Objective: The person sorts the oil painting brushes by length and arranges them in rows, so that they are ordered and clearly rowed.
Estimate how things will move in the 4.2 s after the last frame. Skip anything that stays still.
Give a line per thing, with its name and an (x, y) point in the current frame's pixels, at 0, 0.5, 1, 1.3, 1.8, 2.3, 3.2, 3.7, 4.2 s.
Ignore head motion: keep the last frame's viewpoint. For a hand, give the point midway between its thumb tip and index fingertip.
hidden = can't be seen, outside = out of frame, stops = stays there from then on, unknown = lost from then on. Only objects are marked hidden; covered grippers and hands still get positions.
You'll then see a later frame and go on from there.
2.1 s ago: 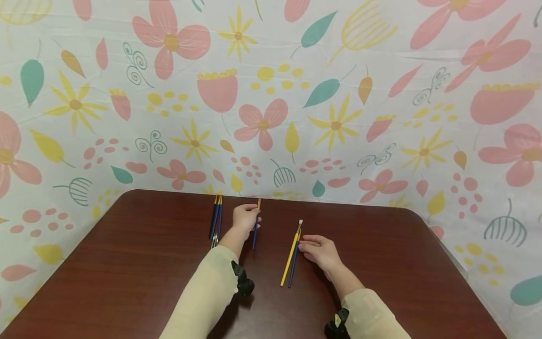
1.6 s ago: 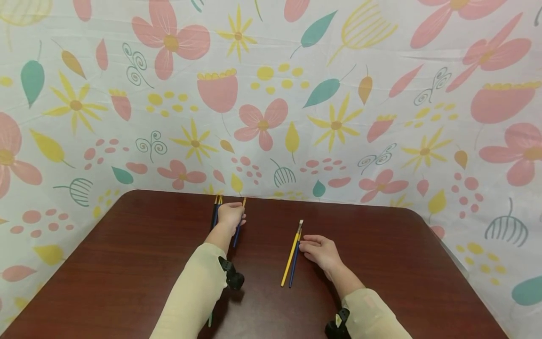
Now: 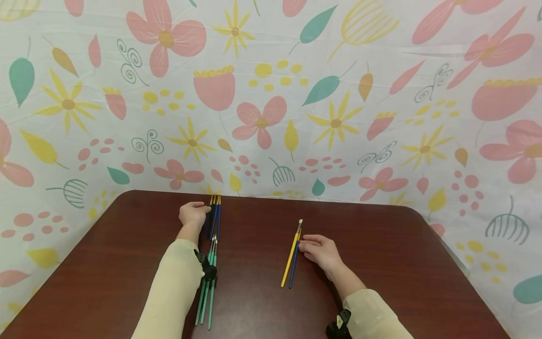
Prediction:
left hand: (216, 205) (218, 207) (220, 208) (223, 206) (246, 208) (270, 215) (301, 229) (303, 231) (306, 234)

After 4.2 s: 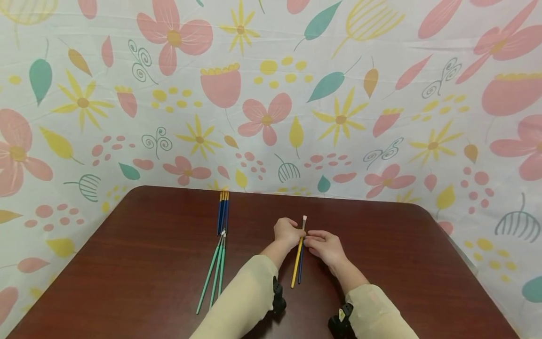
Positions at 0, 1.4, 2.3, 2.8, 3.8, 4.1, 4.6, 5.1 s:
long yellow paintbrush: (299, 251) (276, 251) (240, 251) (217, 253) (207, 270) stops
left hand: (311, 230) (288, 227) (251, 224) (230, 228) (220, 246) (221, 248) stops

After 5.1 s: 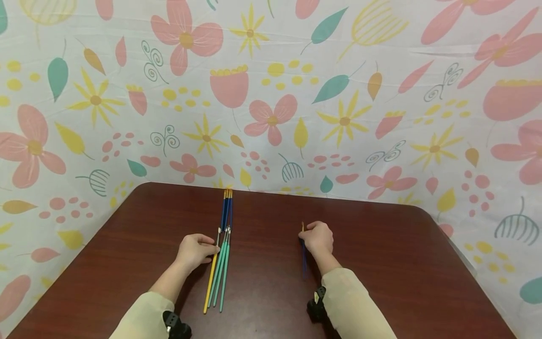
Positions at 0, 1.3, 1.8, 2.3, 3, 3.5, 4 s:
short blue paintbrush: (303, 250) (293, 234) (281, 228) (266, 222) (252, 216) (238, 216) (232, 213)
right hand: (313, 231) (300, 213) (282, 209) (267, 210) (256, 206) stops

